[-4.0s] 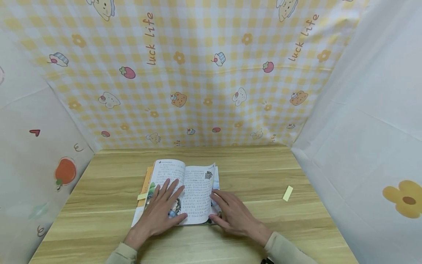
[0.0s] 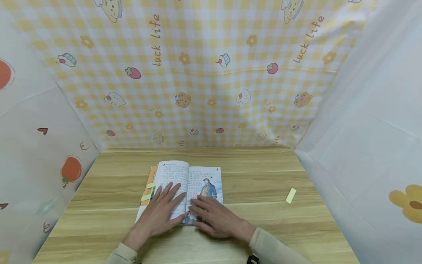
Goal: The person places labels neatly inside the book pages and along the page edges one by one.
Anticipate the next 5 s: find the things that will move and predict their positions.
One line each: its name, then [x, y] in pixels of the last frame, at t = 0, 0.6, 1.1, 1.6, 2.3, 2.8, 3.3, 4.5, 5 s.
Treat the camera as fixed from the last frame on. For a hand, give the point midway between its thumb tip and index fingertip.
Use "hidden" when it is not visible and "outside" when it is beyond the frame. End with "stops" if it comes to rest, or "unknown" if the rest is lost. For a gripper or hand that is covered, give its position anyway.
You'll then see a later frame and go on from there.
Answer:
right hand: [189, 218] [203, 214] [212, 210] [224, 205] [241, 202] [254, 199] [265, 198] [287, 195] [287, 196]

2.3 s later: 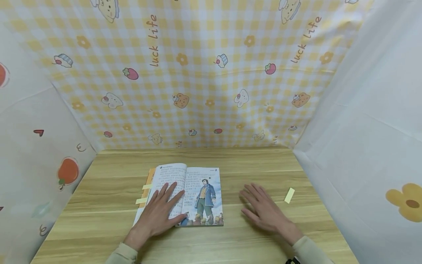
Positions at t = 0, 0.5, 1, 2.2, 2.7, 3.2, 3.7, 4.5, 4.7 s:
right hand: [240, 202] [252, 199] [264, 198] [286, 195] [285, 196] [286, 197] [286, 197] [287, 195] [287, 193]

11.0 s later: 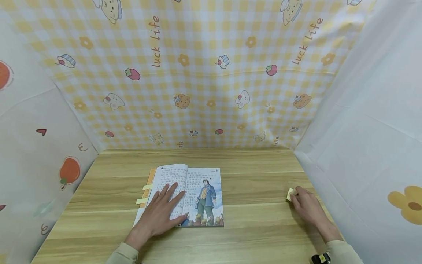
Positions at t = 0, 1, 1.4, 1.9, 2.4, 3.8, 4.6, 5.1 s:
yellow sticky label: [290, 194] [290, 194] [290, 194] [289, 194] [289, 194] [289, 195] [285, 197] [275, 192]
right hand: [292, 198] [292, 198] [292, 198] [292, 199] [292, 200] [292, 200] [285, 197] [274, 195]

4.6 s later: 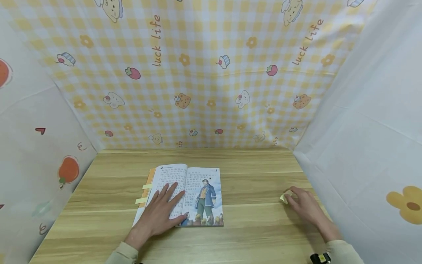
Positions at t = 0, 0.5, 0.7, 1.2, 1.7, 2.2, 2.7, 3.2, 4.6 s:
yellow sticky label: [285, 197] [275, 192] [272, 191] [263, 189] [255, 189] [246, 188] [240, 185] [235, 183] [228, 178]
right hand: [284, 197] [273, 195] [269, 194] [260, 192] [252, 190] [243, 190] [235, 186] [230, 183] [223, 180]

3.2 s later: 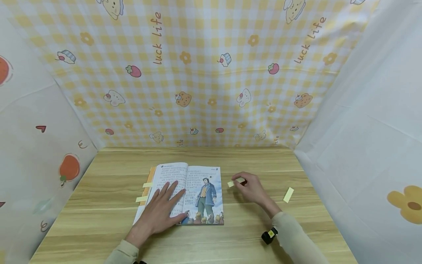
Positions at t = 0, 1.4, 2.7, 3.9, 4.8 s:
yellow sticky label: [235, 182] [229, 177] [222, 176] stops
right hand: [231, 182] [223, 179] [217, 178] stops

